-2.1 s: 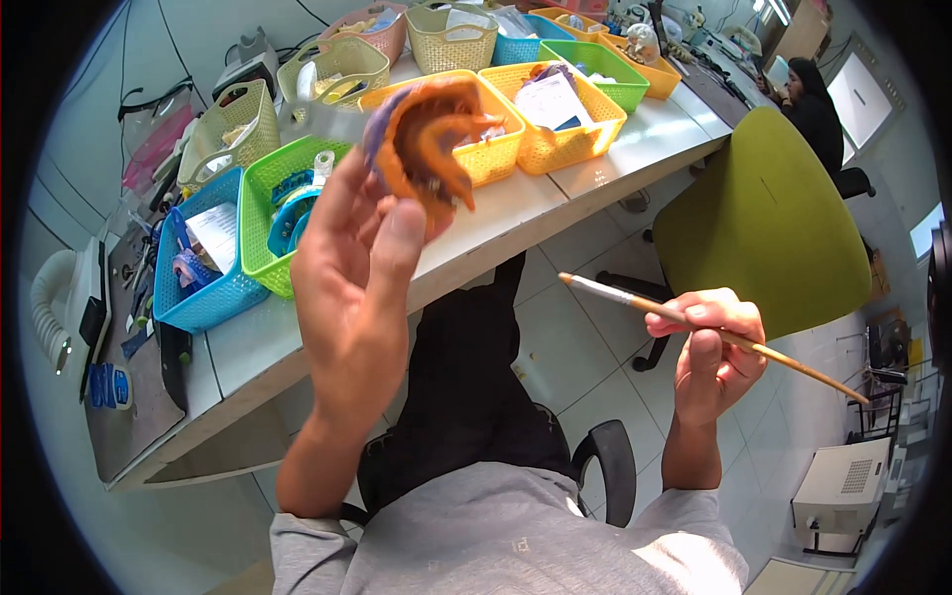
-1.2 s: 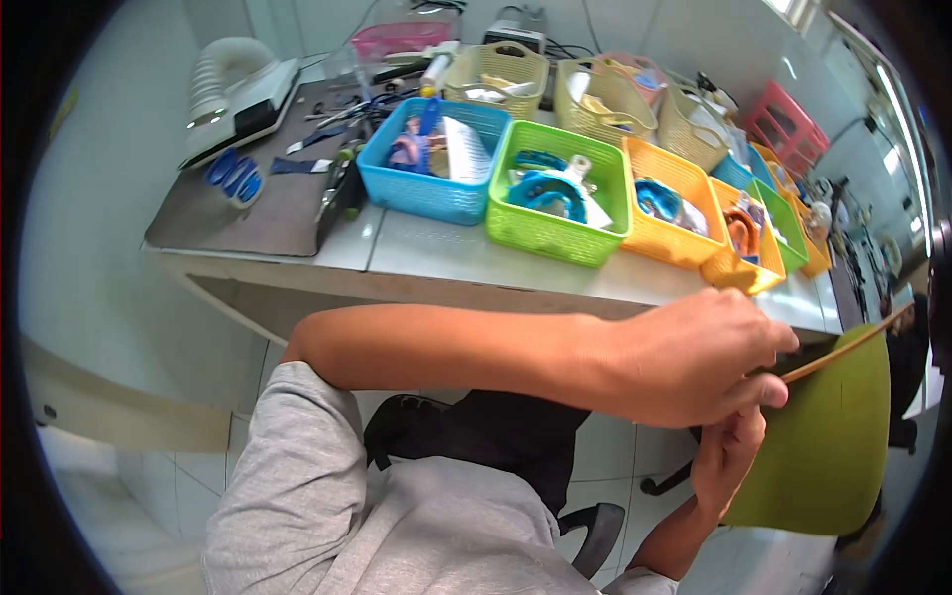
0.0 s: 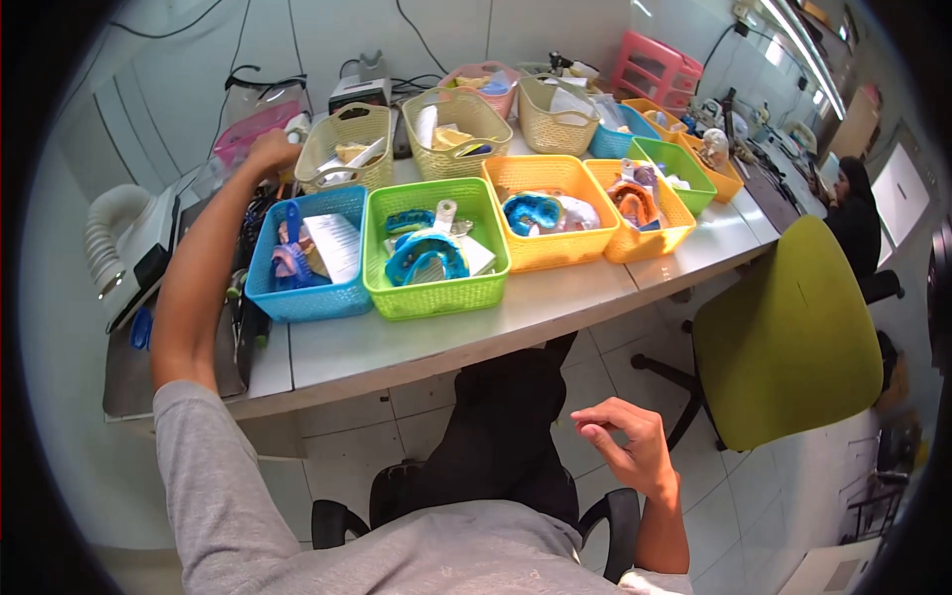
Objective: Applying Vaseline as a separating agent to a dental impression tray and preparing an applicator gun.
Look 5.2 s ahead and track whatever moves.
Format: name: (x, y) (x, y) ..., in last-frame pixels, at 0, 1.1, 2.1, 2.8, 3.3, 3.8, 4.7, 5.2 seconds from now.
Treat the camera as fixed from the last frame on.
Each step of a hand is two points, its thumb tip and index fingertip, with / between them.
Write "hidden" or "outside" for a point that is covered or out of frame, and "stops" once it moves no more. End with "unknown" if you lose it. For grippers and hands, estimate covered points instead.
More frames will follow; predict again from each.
white applicator gun with cartridge: (297, 128) (390, 201) (588, 444) (534, 472) (665, 418) (638, 429) (660, 426) (687, 416)
yellow mixing tip: hidden hidden (464, 393) (402, 461) (189, 299) (200, 333) stops
left hand: (294, 150)/(277, 153) (252, 204)/(283, 196) (454, 397)/(475, 381) (405, 480)/(402, 455) (183, 311)/(177, 287) (185, 325)/(171, 309) (595, 356)/(600, 338) (618, 370)/(620, 372)
right hand: (585, 428)/(578, 415) (591, 449)/(682, 351) (564, 501)/(547, 464) (534, 509)/(528, 475) (620, 470)/(608, 421) (591, 438)/(604, 402) (610, 434)/(618, 412) (638, 433)/(646, 403)

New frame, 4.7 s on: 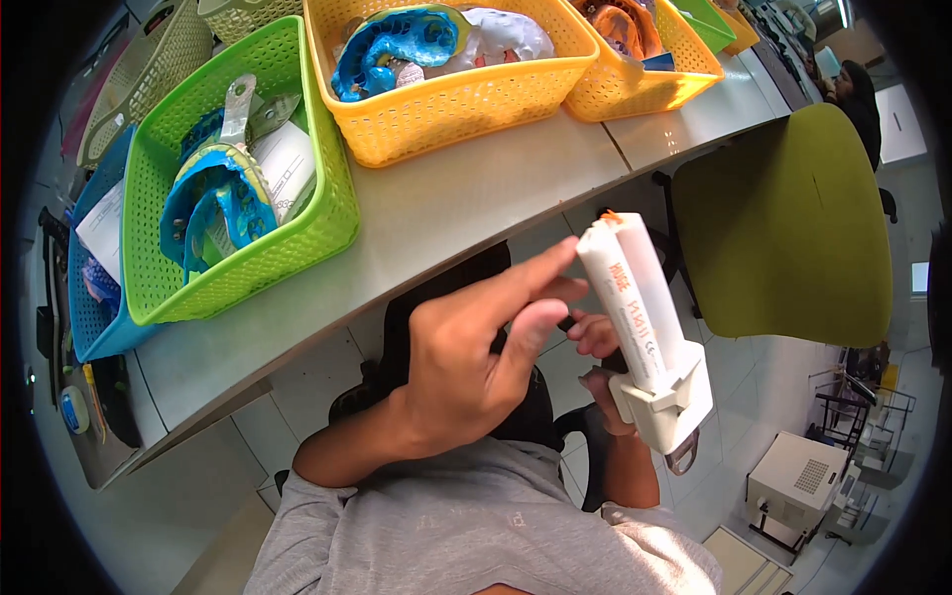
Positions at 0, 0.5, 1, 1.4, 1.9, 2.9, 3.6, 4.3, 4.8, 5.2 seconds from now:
white applicator gun with cartridge: (652, 357) (689, 346) (662, 314) (662, 314) (662, 314) (686, 309) (707, 279) (701, 279) (728, 258) (729, 256)
left hand: (562, 308)/(569, 257) (599, 303)/(601, 300) (617, 232)/(626, 204) (615, 232)/(621, 203) (616, 235)/(621, 206) (658, 234)/(661, 209) (675, 208)/(669, 172) (665, 208)/(663, 184) (705, 188)/(705, 173) (707, 186)/(707, 171)
right hand: (586, 380)/(597, 344) (624, 373)/(637, 334) (602, 346)/(616, 295) (603, 347)/(615, 298) (602, 347)/(614, 301) (616, 344)/(644, 306) (648, 311)/(658, 270) (644, 319)/(654, 287) (675, 289)/(689, 250) (678, 286)/(685, 247)

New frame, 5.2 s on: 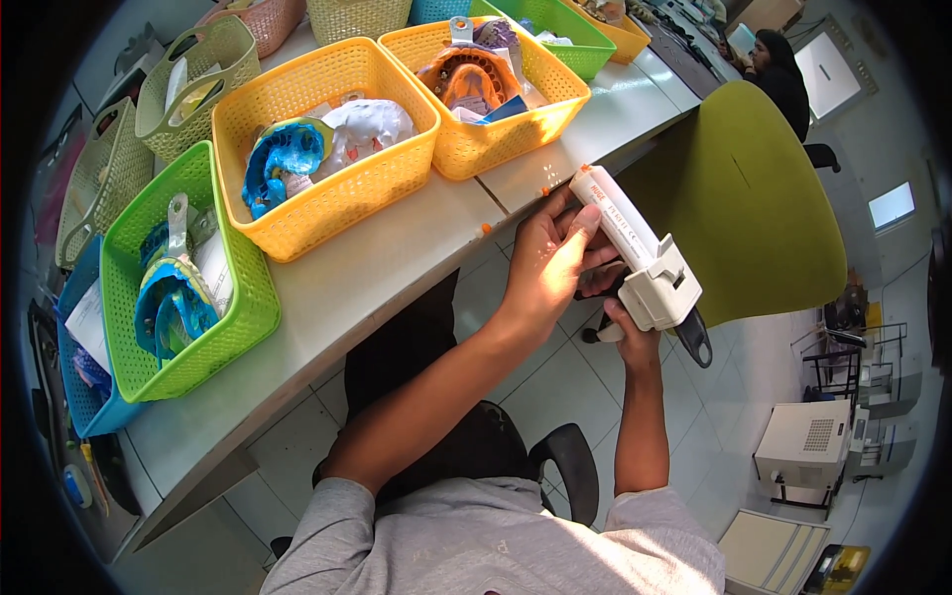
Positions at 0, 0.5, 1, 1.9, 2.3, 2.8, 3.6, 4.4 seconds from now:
white applicator gun with cartridge: (646, 263) (645, 266) (550, 382) (526, 372) (526, 372) (524, 377) (464, 428) (465, 429)
left hand: (600, 205)/(605, 189) (595, 210)/(599, 196) (475, 338)/(473, 283) (434, 334)/(447, 283) (433, 333)/(446, 282) (431, 333)/(445, 288) (360, 389)/(376, 332) (359, 394)/(372, 339)
right hand: (604, 304)/(606, 265) (607, 308)/(613, 273) (514, 421)/(533, 363) (493, 408)/(490, 366) (500, 401)/(494, 364) (487, 418)/(487, 375) (439, 452)/(428, 415) (445, 455)/(438, 415)

